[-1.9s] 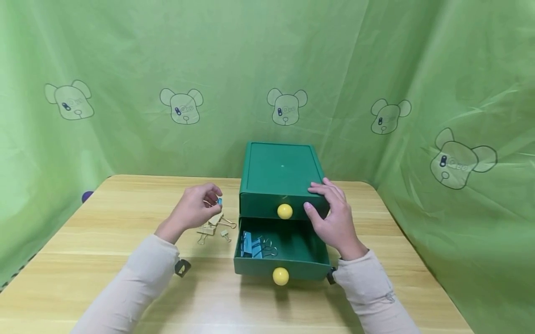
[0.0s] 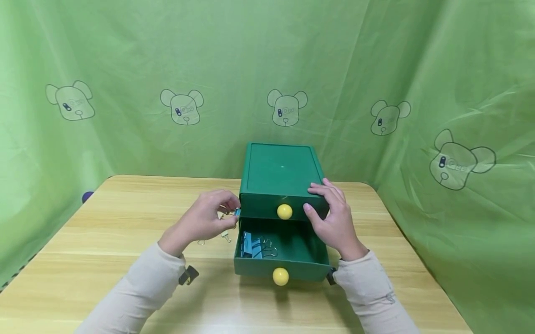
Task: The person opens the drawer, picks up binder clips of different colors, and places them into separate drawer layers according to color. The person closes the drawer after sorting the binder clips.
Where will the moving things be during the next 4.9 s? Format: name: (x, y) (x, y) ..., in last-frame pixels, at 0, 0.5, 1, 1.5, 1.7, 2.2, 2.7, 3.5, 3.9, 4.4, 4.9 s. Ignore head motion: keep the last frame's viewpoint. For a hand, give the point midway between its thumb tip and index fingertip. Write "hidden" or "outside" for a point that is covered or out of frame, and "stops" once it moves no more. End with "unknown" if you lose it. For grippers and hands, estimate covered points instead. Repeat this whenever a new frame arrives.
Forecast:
small blue binder clip: (237, 212) (246, 215) (255, 220) (262, 225) (261, 230) (257, 241) (257, 241) (257, 241) (257, 241) hidden hidden
green drawer with yellow knob: (282, 255) (282, 255) (282, 255) (282, 255) (282, 255) (282, 255) (282, 255) (281, 256) (281, 249) (280, 241) (280, 235)
left hand: (252, 212) (260, 214) (270, 219) (275, 224) (277, 226) (271, 222) (255, 215) (253, 232) (255, 227) (255, 221) (255, 217)

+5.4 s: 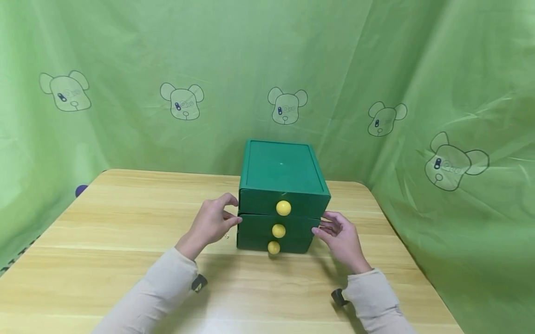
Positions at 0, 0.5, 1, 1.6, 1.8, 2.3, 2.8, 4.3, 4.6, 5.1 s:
green drawer with yellow knob: (273, 244) (273, 244) (273, 244) (273, 244) (273, 244) (273, 244) (274, 243) (276, 259) (277, 263) (276, 267)
left hand: (254, 213) (254, 212) (256, 196) (283, 181) (284, 183) (281, 182) stops
right hand: (329, 221) (329, 220) (329, 231) (301, 251) (295, 252) (287, 251) (285, 252) (286, 280) (288, 290) (288, 298)

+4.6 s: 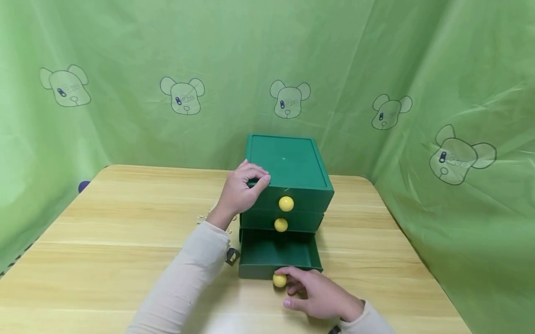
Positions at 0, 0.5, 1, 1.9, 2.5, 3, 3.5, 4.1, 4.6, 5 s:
left hand: (282, 179) (282, 179) (282, 179) (282, 179) (282, 180) (278, 172) (240, 185) (228, 215) (225, 215) (224, 214)
right hand: (291, 285) (292, 292) (300, 266) (320, 168) (314, 179) stops

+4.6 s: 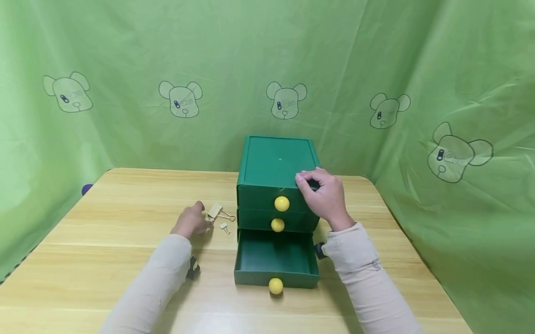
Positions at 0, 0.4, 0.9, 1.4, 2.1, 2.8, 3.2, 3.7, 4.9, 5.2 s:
large yellow binder clip: (206, 224) (207, 223) (204, 223) (206, 221) (208, 218) (215, 219) (220, 221) (224, 223) (241, 234) (246, 236)
left hand: (223, 216) (222, 215) (218, 212) (221, 209) (226, 207) (233, 210) (238, 212) (243, 215) (254, 230) (259, 232)

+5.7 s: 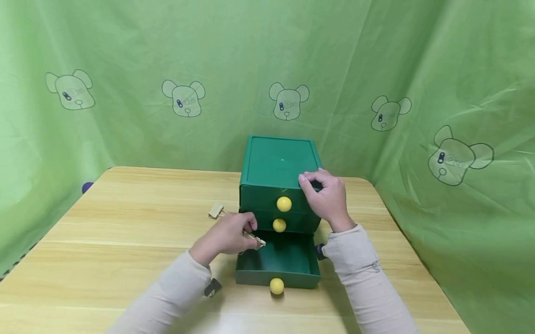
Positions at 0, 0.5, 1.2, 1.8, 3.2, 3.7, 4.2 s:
large yellow binder clip: (257, 240) (264, 244) (267, 246) (259, 261) stops
left hand: (270, 237) (277, 241) (281, 242) (277, 240) (243, 220) (235, 214) (232, 211)

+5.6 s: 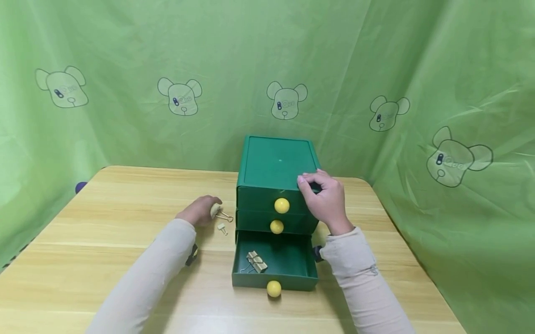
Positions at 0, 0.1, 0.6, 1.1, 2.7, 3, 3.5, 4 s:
large yellow binder clip: (217, 211) (217, 210) (217, 211) (216, 213) (212, 215) (211, 219) (211, 222) (209, 228)
left hand: (230, 210) (230, 210) (230, 210) (230, 212) (225, 215) (222, 220) (227, 222) (224, 229)

